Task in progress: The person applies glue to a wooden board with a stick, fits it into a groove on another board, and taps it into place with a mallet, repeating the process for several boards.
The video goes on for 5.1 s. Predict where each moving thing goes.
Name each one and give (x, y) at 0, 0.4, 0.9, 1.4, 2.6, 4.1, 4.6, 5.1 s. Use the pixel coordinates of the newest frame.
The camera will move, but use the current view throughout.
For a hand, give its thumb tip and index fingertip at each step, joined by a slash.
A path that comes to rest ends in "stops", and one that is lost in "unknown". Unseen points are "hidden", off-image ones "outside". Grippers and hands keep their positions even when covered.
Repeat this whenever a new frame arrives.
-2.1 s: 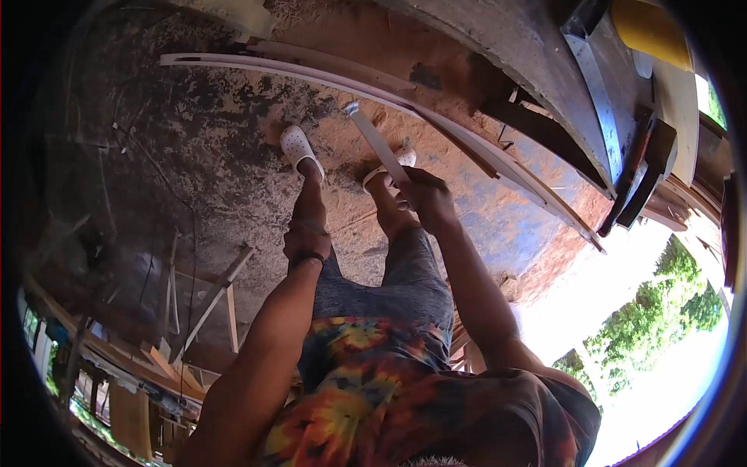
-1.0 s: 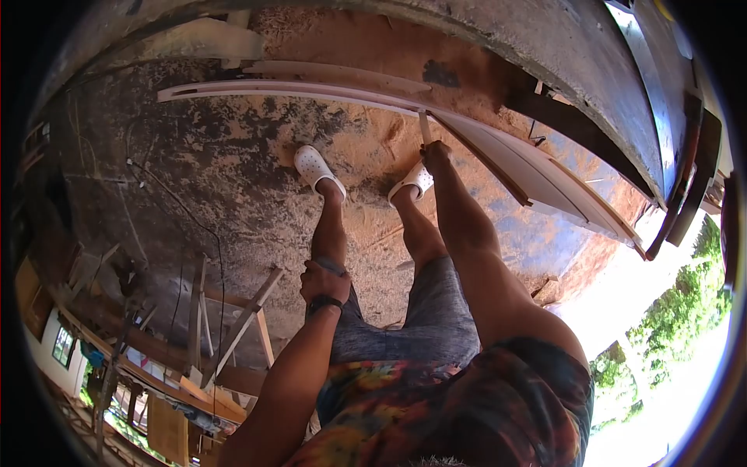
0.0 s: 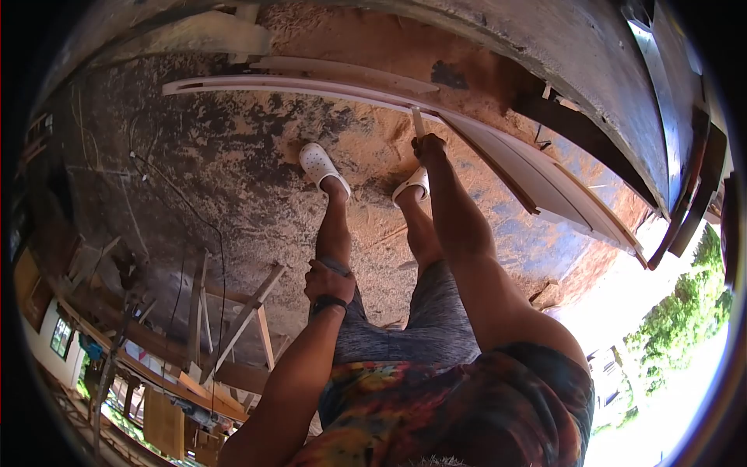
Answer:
flat wooden glue stick: (418, 125) (420, 124) (409, 119) (407, 111) (403, 117) (406, 125) (428, 267) hidden
left hand: (348, 275)/(312, 264) (346, 273)/(307, 261) (346, 272)/(311, 264) (344, 272)/(305, 261) (343, 272)/(307, 263) (338, 271)/(302, 262) (312, 253)/(286, 235) (226, 251)/(229, 252)
right hand: (424, 136)/(416, 140) (420, 139)/(419, 144) (411, 128)/(410, 137) (413, 121)/(411, 120) (409, 122)/(409, 124) (409, 143)/(410, 142) (477, 332)/(462, 303) unknown

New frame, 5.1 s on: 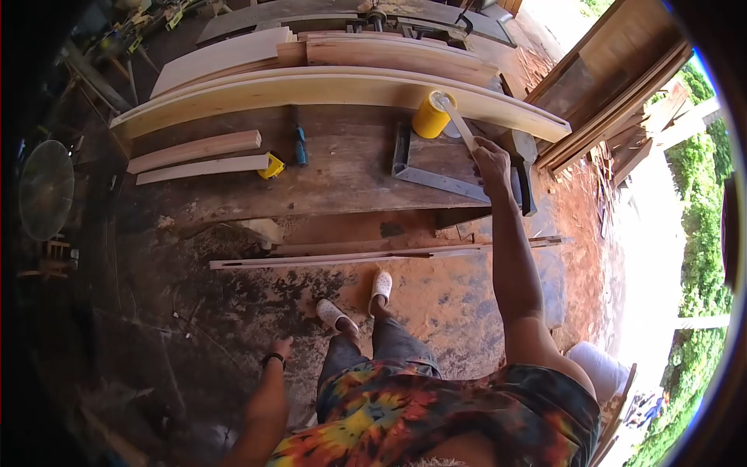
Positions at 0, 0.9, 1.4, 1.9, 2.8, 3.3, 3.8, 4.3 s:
narrow thin wooden slat: (204, 167) (204, 167) (204, 167) (204, 167) (205, 178) (186, 180) (156, 243) (241, 351)
left hand: (292, 338)/(291, 345) (322, 311)/(315, 313) (324, 183)/(313, 176) (266, 109)/(258, 104) (232, 163)/(235, 152) (191, 177)/(187, 152) (169, 277)/(155, 243) (331, 342)/(305, 341)
right hand: (478, 150)/(475, 139) (500, 152)/(499, 149) (474, 262)/(479, 256) (424, 255)/(436, 246) (341, 198)/(339, 161) (339, 197)/(336, 160) (379, 227)/(372, 195) (528, 191)/(533, 180)

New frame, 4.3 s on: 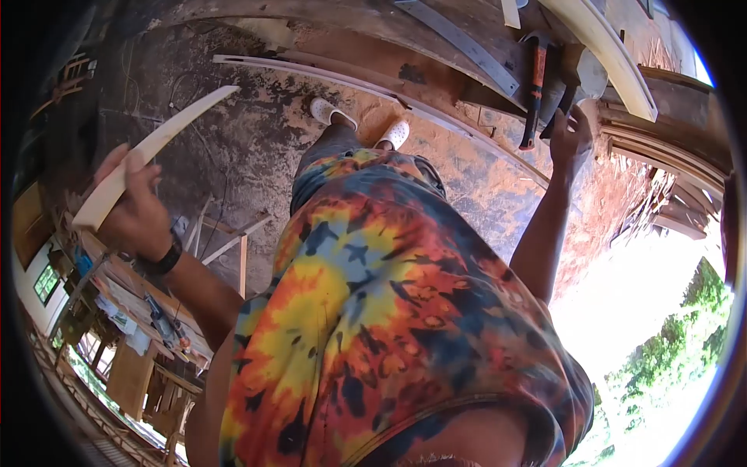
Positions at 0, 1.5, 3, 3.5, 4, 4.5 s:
narrow thin wooden slat: (149, 145) (375, 83) (411, 134) (429, 138) (431, 136) (427, 132)
claw hammer with orange and black handle: (537, 88) (537, 88) (554, 94) (450, 231) (420, 214) (415, 242)
left hand: (133, 151)/(127, 145) (407, 92)/(384, 95) (412, 122)/(413, 111) (402, 115)/(417, 111) stops
right hand: (558, 111)/(574, 107) (536, 121)/(559, 110) (530, 137)/(532, 140) (432, 215)/(428, 223) (387, 220)/(390, 240) (385, 212)/(387, 229)

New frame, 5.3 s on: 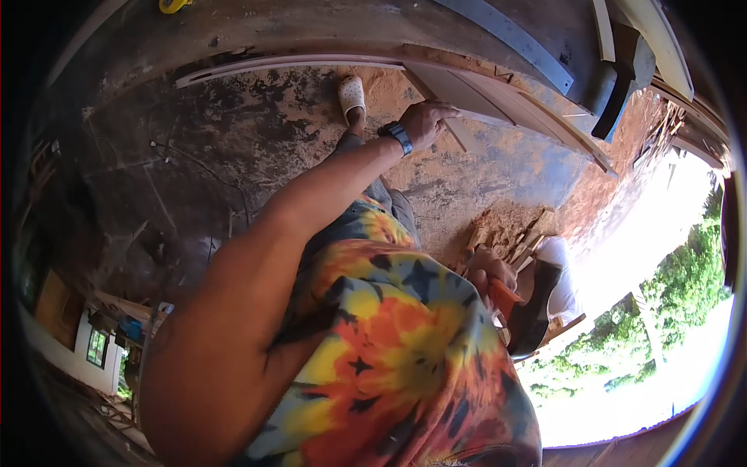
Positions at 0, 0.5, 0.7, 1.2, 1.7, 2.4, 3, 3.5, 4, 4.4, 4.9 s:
narrow thin wooden slat: (446, 124) (446, 119) (427, 94) (425, 94) (424, 89) (419, 85) (420, 85) (415, 81) (412, 83) stops
claw hammer with orange and black handle: (504, 299) (523, 302) (465, 189) (498, 247) (483, 198) (453, 166) (464, 170) (469, 160) (393, 74) (365, 59) (383, 64)
left hand: (442, 119)/(457, 113) (438, 119)/(457, 113) (438, 117)/(455, 110) (441, 117)/(452, 107) (432, 109)/(443, 93) (429, 106)/(444, 89) (426, 104)/(443, 88) (432, 108)/(439, 86) (471, 117)/(414, 93) (463, 114)/(417, 98) (464, 113)/(420, 97)
right hand: (467, 251)/(469, 263) (494, 249)/(483, 254) (449, 202)/(450, 216) (473, 198)/(471, 207) (458, 188)/(460, 203) (436, 174)/(442, 190) (441, 168)/(444, 177) (454, 167)/(463, 181) (421, 84)/(408, 65) (375, 66)/(359, 64) (395, 64)/(391, 62)

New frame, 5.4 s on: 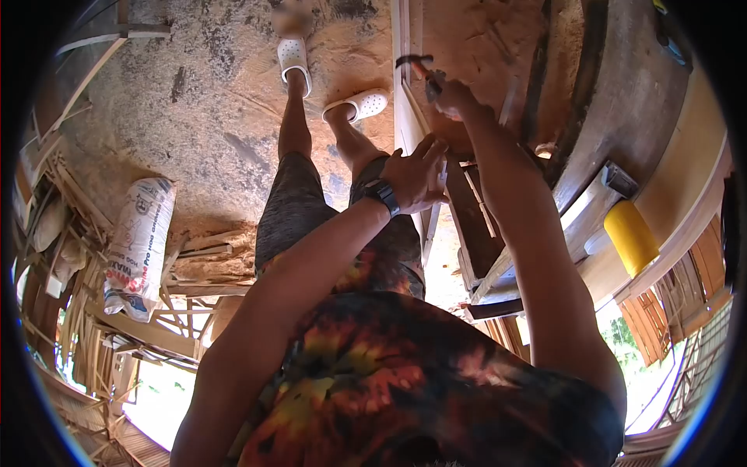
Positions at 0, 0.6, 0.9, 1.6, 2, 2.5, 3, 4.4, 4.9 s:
claw hammer with orange and black handle: (426, 77) (452, 109) (517, 196) (553, 239) (546, 245) stops
left hand: (443, 200)/(442, 140) (442, 204)/(448, 143) (427, 193)/(444, 134) (356, 53)/outside unknown
right hand: (438, 105)/(444, 104) (453, 140)/(464, 125) (483, 309)/(506, 284) (513, 287)/(520, 289) (572, 261)/(587, 260) unknown

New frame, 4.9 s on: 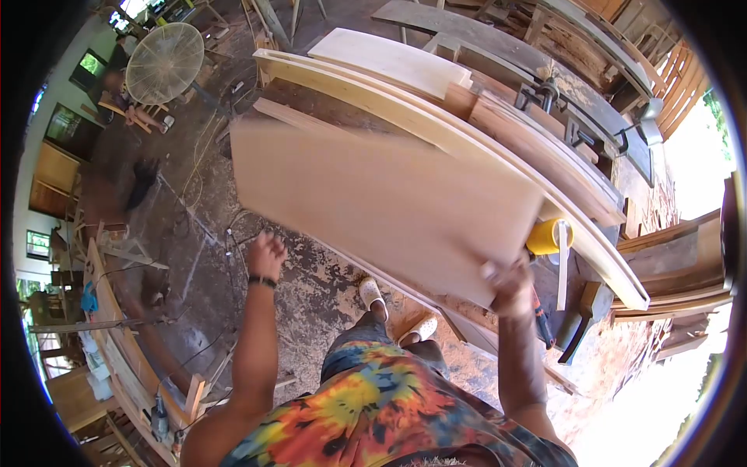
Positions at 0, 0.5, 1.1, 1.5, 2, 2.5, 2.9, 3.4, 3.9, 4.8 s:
wide grooved wooden board: (385, 204) (386, 346) (426, 336) (433, 335) (436, 334) (441, 335) (443, 341) (443, 345) (445, 347) (448, 343)
left hand: (265, 231)/(274, 236) (373, 332)/(380, 335) (409, 333)/(410, 336) (412, 330)/(413, 333) (415, 328)/(417, 331) (428, 327)/(431, 328) (436, 333)/(439, 333) (430, 340)/(435, 338) (432, 342)/(437, 339) (437, 337)/(441, 337)
right hand: (484, 267)/(475, 242) (413, 371)/(405, 357) (443, 364)/(443, 357) (450, 361)/(450, 356) (455, 361)/(455, 356) (456, 366)/(462, 358) (459, 372)/(467, 363) (462, 376)/(469, 364) (463, 381)/(470, 367) (467, 374)/(473, 366)

